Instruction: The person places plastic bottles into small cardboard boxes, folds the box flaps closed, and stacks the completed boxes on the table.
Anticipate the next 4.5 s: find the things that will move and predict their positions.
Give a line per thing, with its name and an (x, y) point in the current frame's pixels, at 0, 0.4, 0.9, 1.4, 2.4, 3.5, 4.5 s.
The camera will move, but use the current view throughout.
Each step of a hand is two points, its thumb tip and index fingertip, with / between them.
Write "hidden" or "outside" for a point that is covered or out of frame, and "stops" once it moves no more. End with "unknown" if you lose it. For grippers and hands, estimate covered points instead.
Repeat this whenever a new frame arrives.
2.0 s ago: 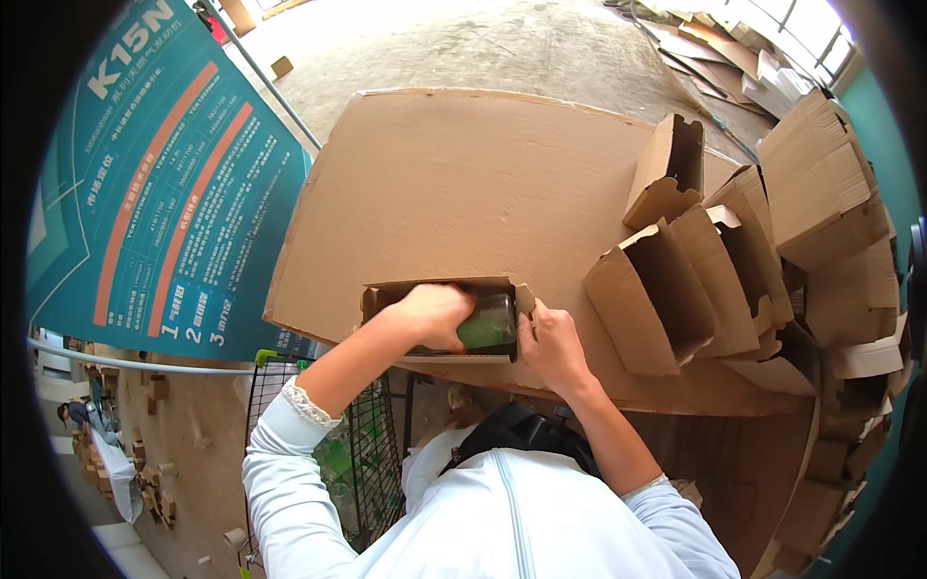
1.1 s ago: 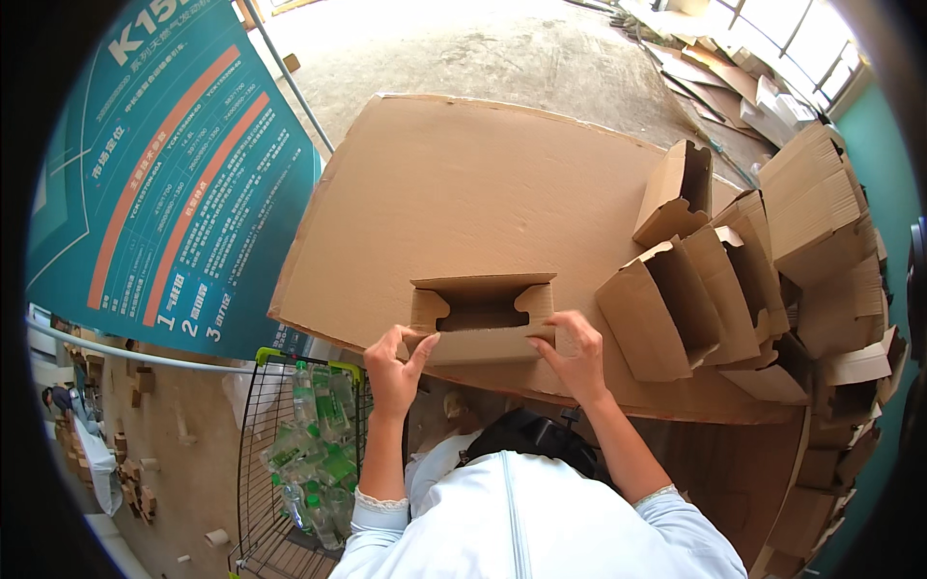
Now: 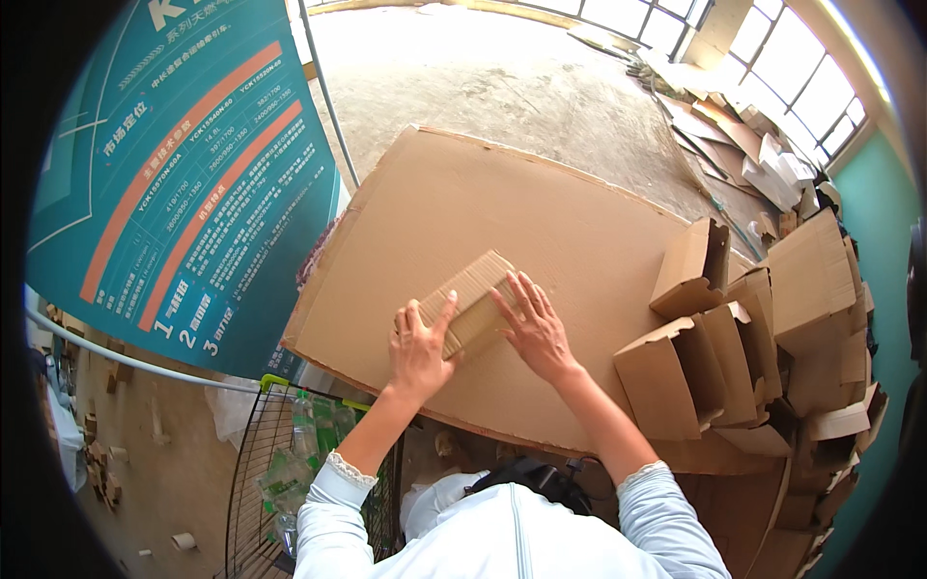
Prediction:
small cardboard box: (466, 304) (419, 198) (412, 142) stops
small cardboard box: (669, 376) (669, 376) (669, 376) (669, 376) (659, 379) (533, 350) (513, 378)
clear plastic bottle with green cap: hidden hidden hidden hidden hidden (341, 550) (309, 470)
left hand: (454, 355)/(453, 294) (418, 224)/(399, 180) (416, 156)/(393, 126) (430, 215)/(406, 174) (633, 392)/(639, 393) (340, 559)/(319, 554) (344, 497)/(295, 428)
right hand: (502, 333)/(494, 290) (534, 373)/(538, 335) (544, 395)/(549, 364) (541, 385)/(547, 356) (700, 421)/(721, 398) (592, 365)/(604, 334) (580, 391)/(582, 379)

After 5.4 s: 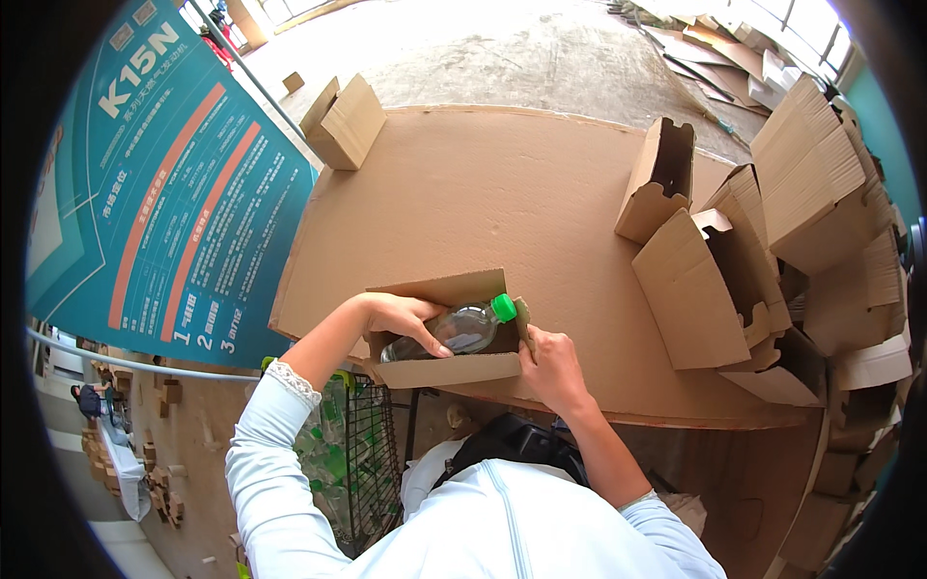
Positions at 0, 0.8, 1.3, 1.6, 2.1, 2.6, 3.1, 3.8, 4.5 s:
small cardboard box: (446, 333) (450, 333) (455, 333) (437, 339) (443, 340) (444, 337) (452, 334) (319, 202) (318, 186)
clear plastic bottle with green cap: (452, 330) (467, 333) (477, 337) (477, 337) (477, 337) hidden hidden hidden hidden
left hand: (446, 360)/(447, 332) (470, 341)/(471, 327) (444, 333)/(446, 313) (405, 386)/(378, 352) (418, 385)/(399, 383) (403, 342)/(379, 298) (435, 369)/(448, 309) (326, 223)/(298, 195) (333, 224)/(309, 190)
right hand: (522, 342)/(524, 341) (524, 341)/(525, 340) (529, 330)/(535, 314) (507, 362)/(513, 324) (501, 376)/(520, 338) (505, 324)/(494, 277) (502, 363)/(480, 310) (526, 362)/(523, 320) (671, 360)/(701, 320)

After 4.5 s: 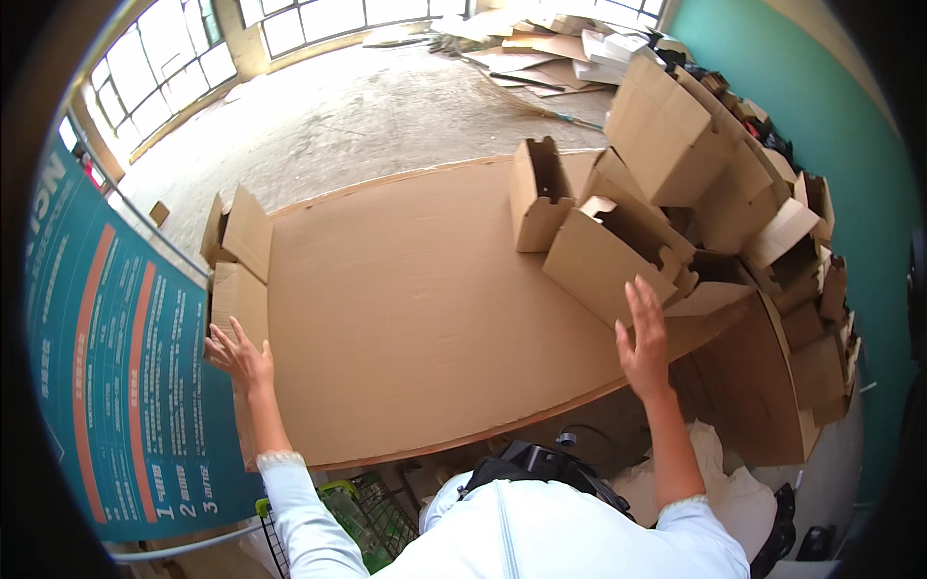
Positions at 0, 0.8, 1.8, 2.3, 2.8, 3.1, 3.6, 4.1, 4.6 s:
cardboard box: (616, 261) (514, 351) (402, 392) (395, 394) (416, 402) (422, 399) (418, 393) (416, 378) (423, 379)
clear plastic bottle with green cap: hidden hidden (339, 572) (295, 578) (284, 514) (431, 402) (431, 396) (425, 392) (425, 392)
left hand: (265, 345)/(232, 318) (388, 455)/(368, 439) (346, 566)/(334, 559) (311, 572)/(286, 577) (316, 535)/(255, 470) (436, 435)/(413, 385) (429, 391)/(427, 390) (314, 467)/(311, 439) (398, 557)/(388, 550)
right hand: (619, 326)/(628, 284) (565, 389)/(558, 381) (482, 427)/(468, 416) (475, 430)/(468, 422) (487, 435)/(492, 426) (495, 434)/(501, 426) (493, 434)/(494, 430) (492, 410)/(493, 403) (501, 401)/(501, 392)

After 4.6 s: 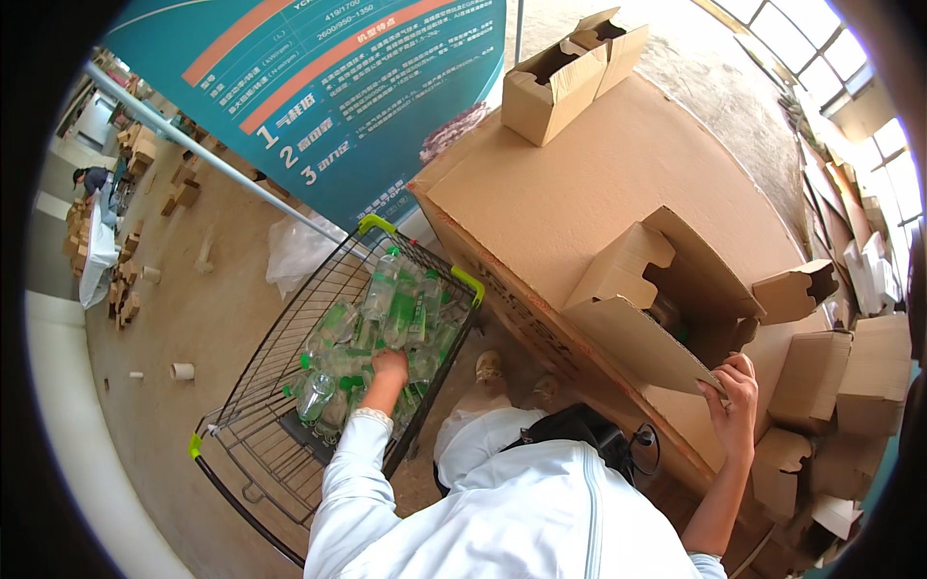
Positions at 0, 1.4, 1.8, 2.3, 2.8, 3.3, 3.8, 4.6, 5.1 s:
cardboard box: (666, 304) (675, 310) (664, 304) (661, 304) (657, 309) (652, 304) (657, 150) (656, 90) (669, 82)
clear plastic bottle with green cap: (394, 365) (625, 323) (658, 332) hidden hidden hidden hidden hidden hidden
left hand: (396, 375)/(396, 361) (602, 329)/(624, 303) (652, 339)/(665, 318) (619, 302)/(610, 222) (593, 326)/(655, 254) (584, 298)/(660, 252) (616, 143)/(655, 94) (569, 268)/(570, 225) (560, 260)/(564, 221)
right hand: (701, 384)/(710, 380) (686, 395)/(693, 394) (691, 400)/(711, 383) (700, 349)/(745, 327) (662, 382)/(701, 316) (671, 377)/(701, 296) (681, 206)/(703, 150) (691, 118)/(701, 80) (656, 194)/(666, 147)

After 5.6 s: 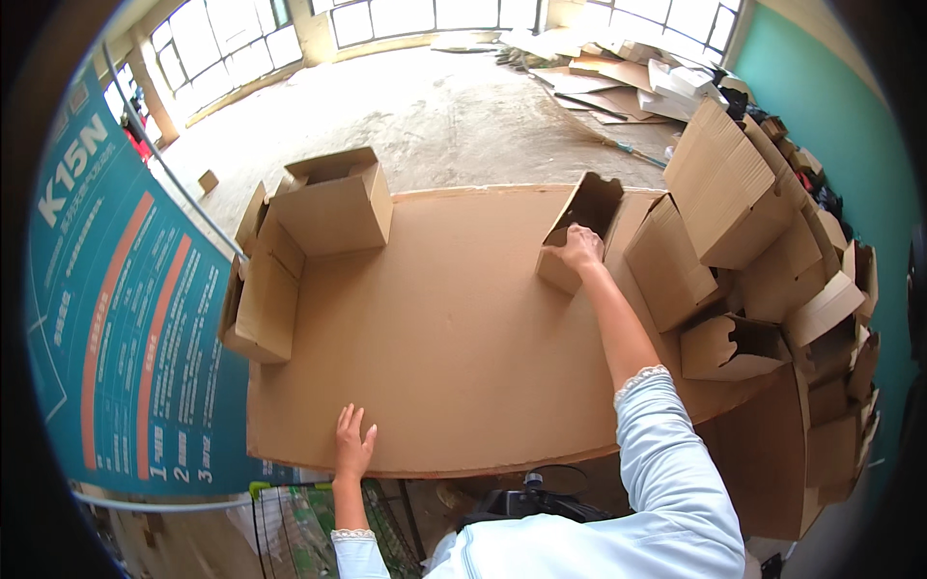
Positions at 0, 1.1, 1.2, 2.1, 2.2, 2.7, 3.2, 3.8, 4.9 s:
small cardboard box: (579, 232) (437, 373) (426, 386) (434, 433) (430, 433) (439, 437) (445, 436) (430, 458) (431, 447)
clear plastic bottle with green cap: hidden hidden hidden (329, 570) (329, 571) (315, 567) (266, 529) (449, 439) hidden
left hand: (373, 428)/(359, 408) outside outside (346, 578)/(332, 569) outside/(333, 569) outside/(317, 569) (295, 543)/(238, 490) (443, 468)/(432, 437) (408, 480)/(385, 432)
right hand: (543, 255)/(567, 228) (471, 402)/(471, 398) (475, 412)/(471, 408) (495, 452)/(482, 449) (500, 454)/(485, 453) (503, 459)/(483, 453) (512, 462)/(496, 458) (496, 478)/(496, 473) (474, 462)/(449, 417)

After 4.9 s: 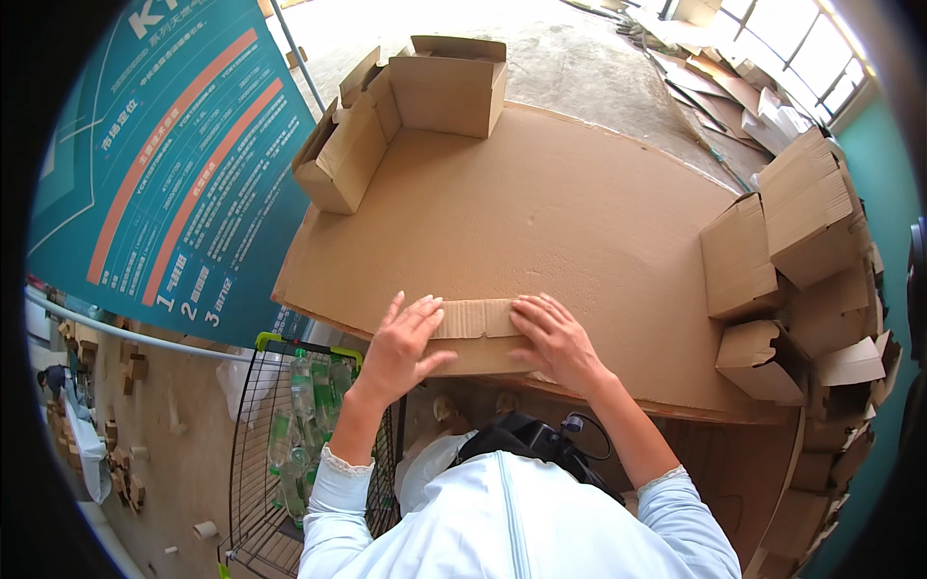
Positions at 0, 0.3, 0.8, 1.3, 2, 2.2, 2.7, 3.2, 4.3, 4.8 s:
small cardboard box: (478, 336) (482, 331) (399, 266) (310, 250) (303, 235) stops
cardboard box: (810, 207) (810, 207) (810, 207) (810, 207) (810, 207) (810, 207) (800, 179) (467, 256) (464, 283) (501, 308)
clear plastic bottle with green cap: hidden hidden hidden hidden hidden hidden hidden hidden (332, 492) (286, 376)
left hand: (442, 362)/(443, 300) (450, 370)/(473, 307) (390, 309)/(369, 254) (307, 283)/(278, 244) (294, 255)/(265, 223) (330, 253)/(307, 217) (339, 296)/(330, 270) (293, 427)/(279, 417) (350, 504)/(321, 509) (323, 414)/(263, 302)
right hand: (515, 365)/(512, 307) (518, 368)/(502, 312) (479, 299)/(464, 257) (523, 328)/(514, 282) (690, 304)/(716, 268) (803, 253)/(840, 240) (803, 179)/(811, 179) (529, 319)/(519, 305) (533, 343)/(524, 332) (563, 374)/(556, 363)

